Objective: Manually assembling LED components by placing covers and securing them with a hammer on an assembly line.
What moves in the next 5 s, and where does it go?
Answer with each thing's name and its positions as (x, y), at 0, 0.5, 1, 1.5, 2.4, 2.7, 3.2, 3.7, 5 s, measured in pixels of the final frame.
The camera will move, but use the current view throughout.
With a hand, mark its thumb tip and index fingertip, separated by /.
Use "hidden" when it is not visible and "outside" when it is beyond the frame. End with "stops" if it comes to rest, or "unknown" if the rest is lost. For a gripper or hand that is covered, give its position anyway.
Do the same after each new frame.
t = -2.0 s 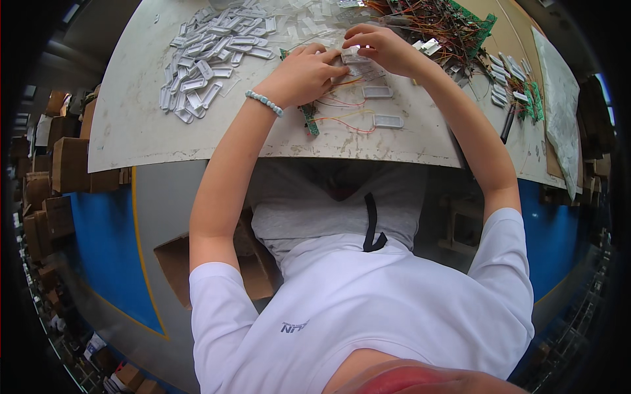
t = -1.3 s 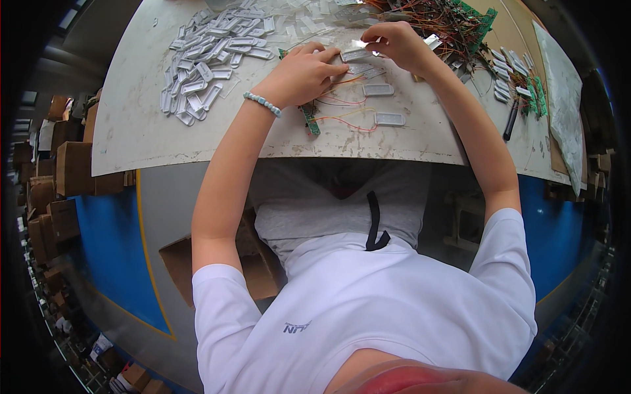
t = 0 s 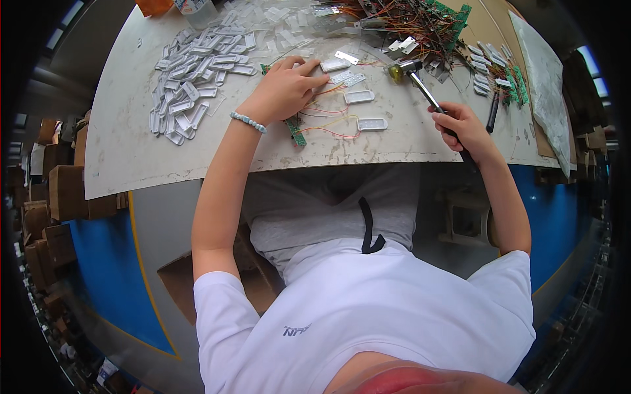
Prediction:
hammer with black handle: (432, 101) (369, 77) (393, 67) (415, 68) stops
green circuit board strip with wired LEDs: (292, 122) (292, 122) (292, 122) (292, 122) (292, 122) (292, 122) (292, 122) (292, 122) (290, 104)
white plastic LED cover: hidden hidden hidden (227, 52) hidden hidden hidden (346, 85) (348, 91)
left hand: (308, 88)/(326, 79) (310, 87)/(328, 77) (289, 59)/(301, 48) (227, 57)/(232, 53) (329, 85)/(321, 84) (332, 79)/(325, 75) (334, 74)/(328, 69) (328, 79)/(327, 70) (320, 112)/(338, 104)
right hand: (434, 115)/(427, 116) (386, 92)/(389, 86) (404, 76)/(406, 73) (400, 53)/(401, 43) (385, 64)/(380, 58) (373, 63)/(370, 62) (350, 70)/(347, 68) (343, 77)/(347, 73) (343, 87)/(350, 81)

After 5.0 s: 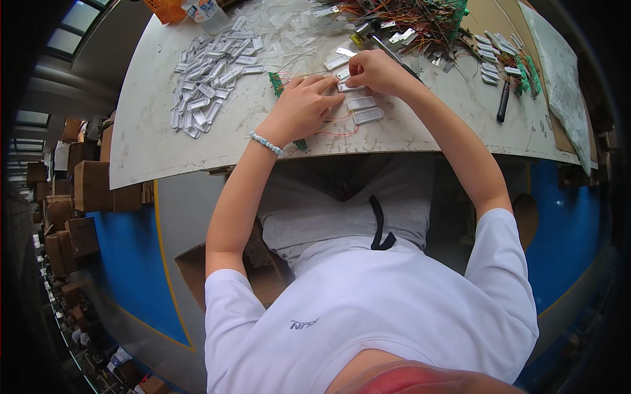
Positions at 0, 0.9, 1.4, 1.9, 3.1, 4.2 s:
hammer with black handle: (389, 54) (389, 54) (389, 54) (389, 54) (382, 94) (414, 72)
green circuit board strip with wired LEDs: (281, 95) (280, 97) (279, 97) (279, 97) (279, 94) (291, 124)
left hand: (325, 107)/(342, 99) (323, 109)/(342, 99) (323, 108)/(342, 96) (323, 108)/(341, 97) (320, 107)/(343, 94) (228, 76)/(227, 64)
right hand: (348, 83)/(355, 76) (347, 45)/(345, 42) (363, 82)/(359, 71) (361, 86)/(356, 76) (417, 122)/(405, 95) (435, 96)/(437, 83)

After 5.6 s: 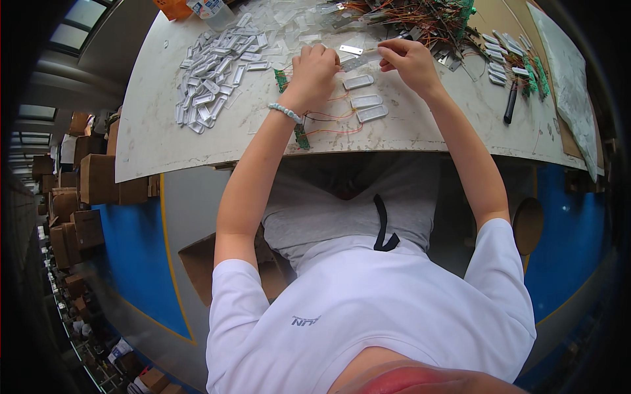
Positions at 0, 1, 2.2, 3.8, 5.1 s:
green circuit board strip with wired LEDs: (298, 126) (298, 126) (298, 135) (302, 139) (304, 140)
left hand: (335, 70)/(333, 66) (334, 66)/(339, 57) (329, 97)/(342, 86) stops
right hand: (378, 50)/(377, 47) (348, 70)/(348, 63) (332, 49)/(333, 42) (359, 77)/(354, 67) (359, 76)/(357, 66)

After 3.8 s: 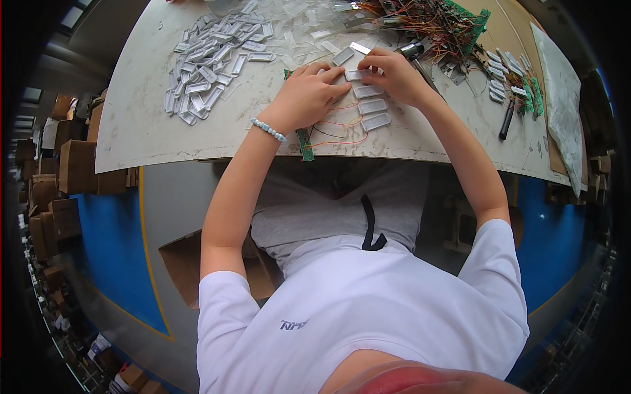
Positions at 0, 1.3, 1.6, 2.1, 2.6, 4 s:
hammer with black handle: (422, 72) (422, 72) (422, 72) (422, 72) (422, 72) (406, 81)
right hand: (364, 79)/(360, 69) (365, 78)/(363, 68) (365, 80)/(362, 67) (366, 78)/(363, 68) (365, 77)/(359, 67) (415, 91)/(413, 78)

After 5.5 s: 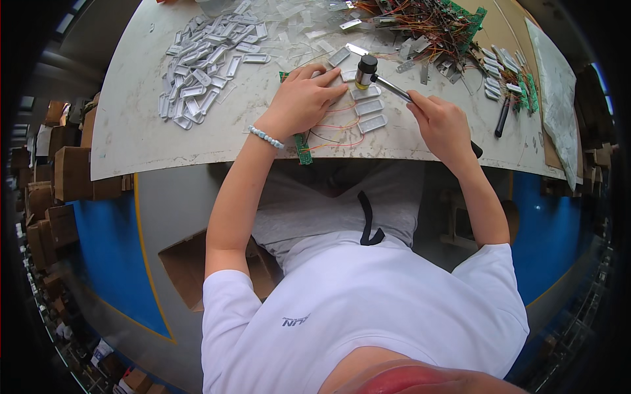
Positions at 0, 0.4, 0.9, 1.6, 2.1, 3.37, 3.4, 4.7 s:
hammer with black handle: (406, 97) (396, 89) (417, 82) (428, 89) stops
green circuit board strip with wired LEDs: (301, 142) (301, 142) (301, 142) (301, 142) outside outside outside hidden
green circuit board strip with wired LEDs: hidden hidden hidden hidden hidden (450, 33) (450, 31) (277, 109)
left hand: (329, 97)/(345, 86) (328, 96)/(346, 86) (329, 96)/(344, 86) (239, 122)/(243, 106) (243, 127)/(245, 111) (244, 131)/(242, 117) (244, 131)/(242, 117) (293, 125)/(296, 108)
right hand: (411, 104)/(411, 97) (398, 99)/(397, 88) (417, 88)/(422, 84) (323, 92)/(326, 75) (435, 17)/(434, 13) (442, 32)/(449, 28) (443, 29)/(449, 26) (348, 60)/(305, 55)

